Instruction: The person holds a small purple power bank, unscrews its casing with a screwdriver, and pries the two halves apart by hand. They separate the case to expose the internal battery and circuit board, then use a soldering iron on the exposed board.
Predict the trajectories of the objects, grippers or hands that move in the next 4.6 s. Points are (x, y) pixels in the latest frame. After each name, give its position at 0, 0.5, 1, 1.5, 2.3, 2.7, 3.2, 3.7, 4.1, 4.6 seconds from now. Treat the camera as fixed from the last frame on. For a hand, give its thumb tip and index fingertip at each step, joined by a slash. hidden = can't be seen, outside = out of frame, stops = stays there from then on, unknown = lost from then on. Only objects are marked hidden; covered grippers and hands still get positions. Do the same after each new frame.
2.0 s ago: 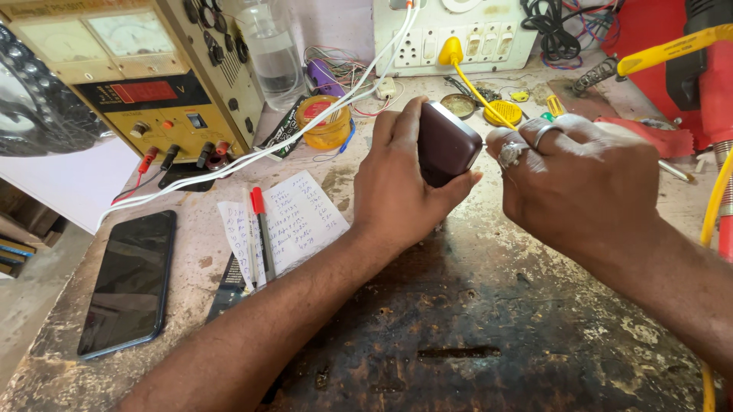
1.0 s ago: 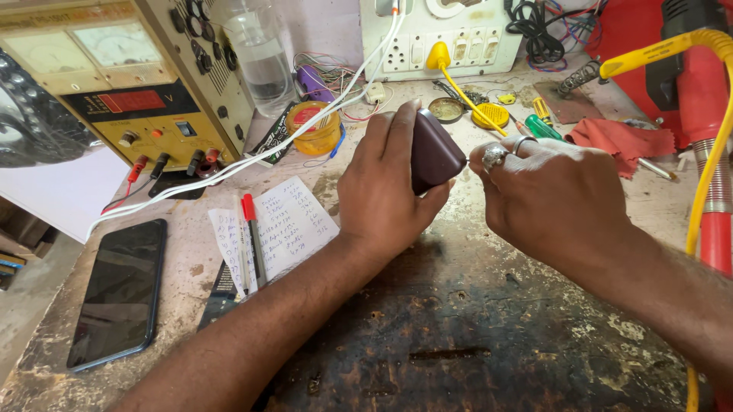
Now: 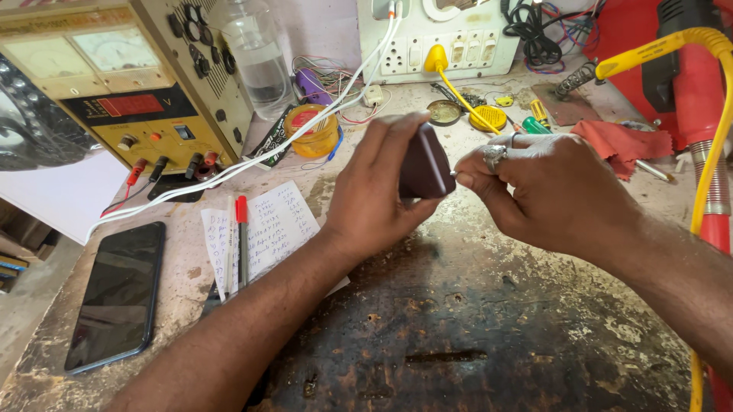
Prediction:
purple power bank body with battery and circuit board: (425, 164) (446, 175) (433, 181) (430, 179) (444, 176) (430, 188) (449, 184) (438, 177) (430, 162) (436, 181)
purple power bank cover with round charging coil: hidden hidden hidden hidden hidden hidden hidden hidden (418, 165) (425, 181)
thin metal pry tool: (455, 173) (471, 171) (459, 177) (457, 174) (466, 167) (460, 179) (469, 168) (462, 162) (481, 137) (459, 147)
left hand: (435, 201)/(423, 114) (442, 205)/(448, 123) (430, 212)/(440, 129) (427, 211)/(438, 125) (433, 199)/(443, 123) (422, 220)/(436, 136) (427, 195)/(450, 137) (427, 207)/(438, 122) (443, 216)/(430, 101) (438, 226)/(440, 136)
right hand: (466, 183)/(491, 185) (499, 176)/(489, 174) (472, 187)/(483, 184) (466, 184)/(479, 179) (483, 183)/(479, 173) (477, 193)/(487, 188) (499, 183)/(505, 187) (467, 170)/(477, 166) (478, 149)/(486, 150) (476, 158)/(468, 143)

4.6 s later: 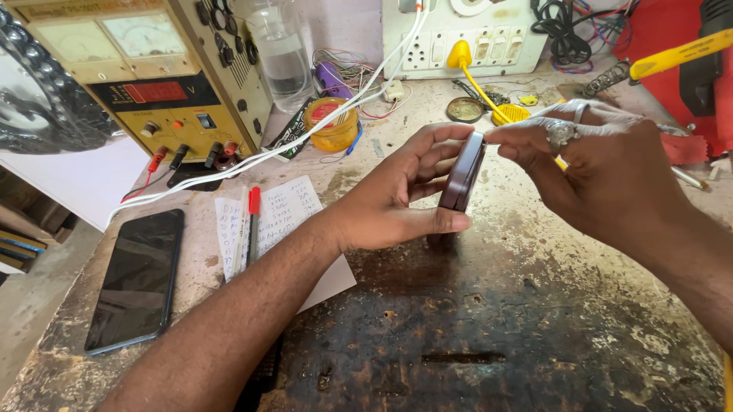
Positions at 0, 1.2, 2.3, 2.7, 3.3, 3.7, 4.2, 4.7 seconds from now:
purple power bank body with battery and circuit board: (463, 177) (451, 180) (453, 163) (445, 166) (447, 158) (443, 154) (447, 153) (452, 156)
purple power bank cover with round charging coil: (451, 177) (430, 178) (440, 167) (431, 172) (435, 164) (431, 160) (435, 159) (438, 163)
thin metal pry tool: (490, 142) (474, 152) (483, 161) (471, 175) (477, 160) (473, 157) (477, 150) (479, 156)
left hand: (463, 226)/(469, 130) (460, 183)/(409, 108) (473, 190)/(413, 114) (471, 200)/(411, 114) (458, 186)/(401, 105) (455, 183)/(399, 102) (461, 184)/(405, 101) (459, 188)/(411, 102)
right hand: (508, 155)/(500, 139) (488, 170)/(475, 154) (493, 172)/(503, 179) (484, 185)/(484, 177) (487, 173)/(515, 192) (482, 169)/(525, 207) (490, 167)/(511, 179) (498, 163)/(493, 157)

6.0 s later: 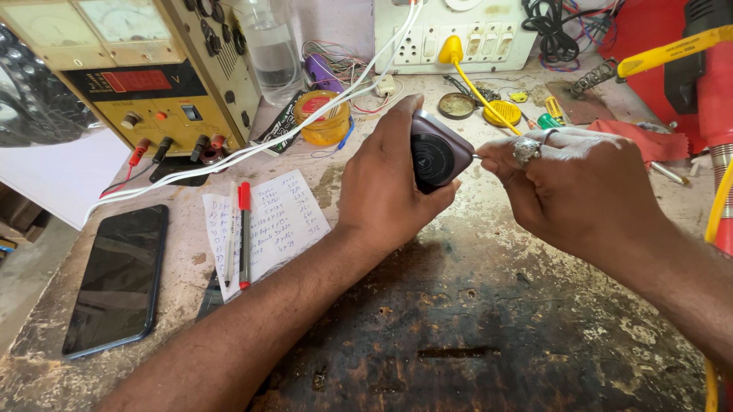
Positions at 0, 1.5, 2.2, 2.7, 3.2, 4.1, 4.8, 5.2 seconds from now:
purple power bank body with battery and circuit board: (449, 151) (461, 152) (468, 144) (472, 148) (475, 142) (487, 160) (490, 162) (494, 172)
purple power bank cover with round charging coil: (435, 158) (447, 159) (457, 152) (458, 155) (467, 155) (476, 167) (485, 172) (482, 180)
thin metal pry tool: (478, 157) (490, 153) (493, 147) (495, 143) (498, 147) (502, 153) stops
left hand: (451, 185)/(414, 94) (460, 185)/(426, 97) (470, 181)/(434, 97) (466, 183)/(436, 95) (481, 170)/(442, 97) (472, 192)/(459, 119) (479, 197)/(480, 130) (474, 208)/(476, 129)
right hand: (495, 165)/(504, 169) (511, 162)/(507, 156) (512, 167)/(514, 153) (524, 150)/(521, 149) (505, 174)/(514, 147) (512, 170)/(526, 179) (529, 183)/(530, 182) (517, 162)/(557, 178)

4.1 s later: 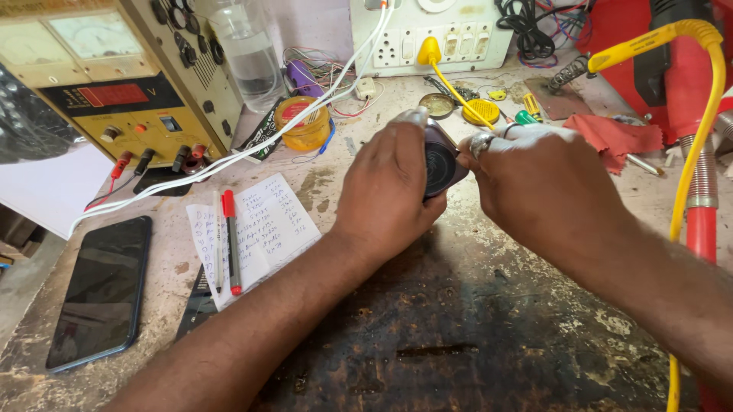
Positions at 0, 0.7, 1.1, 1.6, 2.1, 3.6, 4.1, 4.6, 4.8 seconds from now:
purple power bank body with battery and circuit board: (449, 158) (451, 159) (454, 170) (427, 171) (416, 166) (449, 120) (444, 147) stops
purple power bank cover with round charging coil: (439, 165) (447, 170) (444, 178) (406, 165) (393, 165) (369, 123) (365, 136) (368, 143) (369, 156)
thin metal pry tool: (459, 151) (457, 151) (456, 151) (504, 148) hidden (458, 199) stops
left hand: (438, 190)/(418, 119) (445, 195)/(438, 129) (439, 205)/(433, 128) (447, 192)/(420, 109) (426, 157)/(416, 120) (403, 179)/(361, 64) (374, 187)/(379, 82) (379, 194)/(383, 96) (380, 202)/(381, 104)
right hand: (473, 166)/(489, 175) (488, 179)/(490, 178) (478, 159)/(519, 173) (511, 175)/(503, 171) (424, 203)/(429, 122) (461, 160)/(469, 54) (465, 179)/(450, 98) stops

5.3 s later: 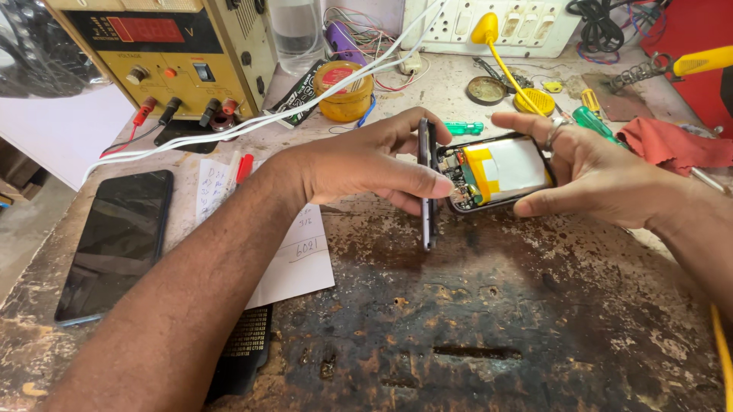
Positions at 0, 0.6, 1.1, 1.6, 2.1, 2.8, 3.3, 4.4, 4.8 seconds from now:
purple power bank body with battery and circuit board: (496, 172) (501, 159) (513, 140) (501, 159) (498, 165) (490, 183) (470, 184) (452, 188) (441, 200)
purple power bank cover with round charging coil: (426, 183) (431, 161) (421, 134) (414, 164) (414, 171) (423, 218) (465, 253) (504, 239) (505, 229)
left hand: (446, 186)/(451, 147) (457, 182)/(430, 111) (429, 179)/(422, 90) (418, 203)/(412, 153) (413, 211)/(417, 177) (411, 187)/(421, 147) (429, 246)/(426, 184) (427, 250)/(456, 139) (413, 252)/(439, 161)
right hand: (525, 212)/(497, 140) (515, 204)/(498, 126) (522, 187)/(519, 111) (505, 202)/(508, 135) (505, 207)/(507, 141) (509, 222)/(486, 141) (516, 191)/(497, 121) (500, 272)/(485, 168) (489, 275)/(480, 170)

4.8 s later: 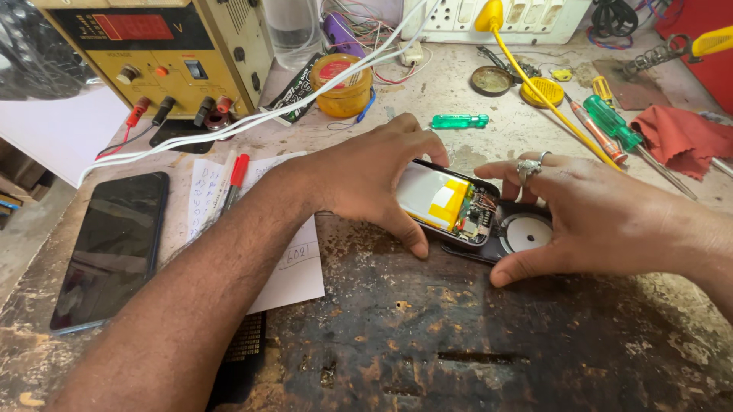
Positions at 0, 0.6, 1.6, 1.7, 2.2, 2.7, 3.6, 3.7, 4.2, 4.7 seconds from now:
purple power bank body with battery and circuit board: (443, 203) (448, 212) (449, 188) (449, 189) (447, 187) (444, 187) (437, 188) stops
purple power bank cover with round charging coil: (512, 232) (519, 256) (517, 232) (520, 231) (521, 217) (518, 215) stops
left hand: (415, 258)/(441, 162) (417, 266)/(449, 174) (425, 246)/(454, 141) (426, 245)/(456, 140) (425, 245)/(452, 140) (423, 247)/(447, 143) (422, 243)/(435, 151) (423, 244)/(436, 151) (422, 243)/(435, 151) (424, 247)/(460, 151)
right hand: (495, 282)/(485, 169) (508, 203)/(505, 199) (513, 205)/(522, 207) (515, 201)/(525, 200) (512, 197)/(519, 184) (497, 190)/(506, 180) (516, 206)/(515, 194) (513, 201)/(508, 191) (503, 196)/(507, 185) (501, 193)/(506, 184)

